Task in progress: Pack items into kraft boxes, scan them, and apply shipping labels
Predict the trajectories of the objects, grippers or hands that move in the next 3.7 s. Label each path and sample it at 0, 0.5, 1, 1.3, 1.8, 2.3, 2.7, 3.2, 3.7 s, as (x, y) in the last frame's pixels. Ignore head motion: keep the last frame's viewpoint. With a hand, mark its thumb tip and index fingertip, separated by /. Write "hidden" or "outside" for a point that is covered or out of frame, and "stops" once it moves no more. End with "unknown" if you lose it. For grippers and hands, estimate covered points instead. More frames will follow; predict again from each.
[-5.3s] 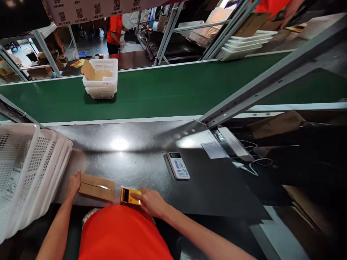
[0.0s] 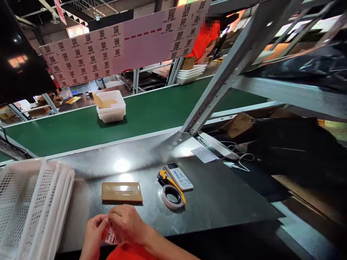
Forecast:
white shipping label: (111, 233) (117, 240) (112, 213) (116, 206) (120, 197) (121, 197) (118, 197) (120, 200) (119, 202)
left hand: (109, 218)/(111, 221) (113, 221)/(112, 226) (102, 207)/(97, 216) (108, 215)/(108, 215) (110, 216)/(112, 214) (111, 217)/(113, 215) (111, 217)/(113, 215) (111, 218)/(113, 216) (104, 223)/(110, 216)
right hand: (109, 219)/(110, 221) (111, 222)/(111, 224) (127, 210)/(127, 212) unknown

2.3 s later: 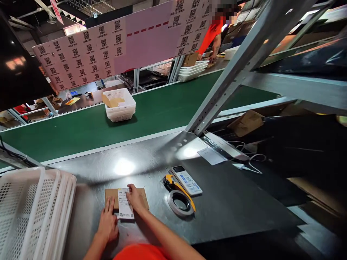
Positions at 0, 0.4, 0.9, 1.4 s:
left hand: (115, 226)/(117, 224) (116, 226)/(118, 224) (116, 228)/(118, 224) (109, 233)/(115, 225)
right hand: (130, 193)/(126, 186) (129, 203)/(123, 187) (121, 196)/(120, 185) (122, 214)/(118, 194)

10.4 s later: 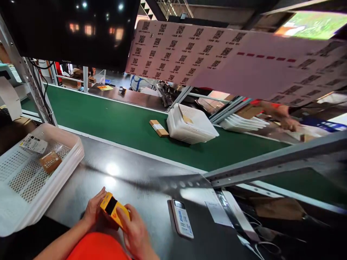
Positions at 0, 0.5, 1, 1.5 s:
yellow tape dispenser: (115, 210) (118, 214) (115, 212) (122, 216)
small kraft box: (107, 216) (105, 214) (104, 214) (114, 205)
left hand: (106, 201)/(110, 195) (106, 192)/(112, 201) (106, 194)/(102, 204) (109, 183)/(110, 190)
right hand: (126, 225)/(118, 209) (131, 229)/(121, 212) (127, 230)/(116, 209) (128, 236)/(123, 213)

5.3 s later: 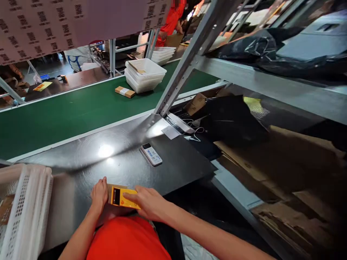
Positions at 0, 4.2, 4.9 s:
yellow tape dispenser: (124, 197) (136, 164) (136, 164)
small kraft box: (113, 193) (98, 173) (95, 182)
small brown product packet: (5, 209) (105, 206) (102, 198)
left hand: (105, 177)/(107, 184) (94, 191)/(91, 176) unknown
right hand: (142, 207)/(126, 197) (104, 207)/(100, 197) (110, 207)/(101, 199)

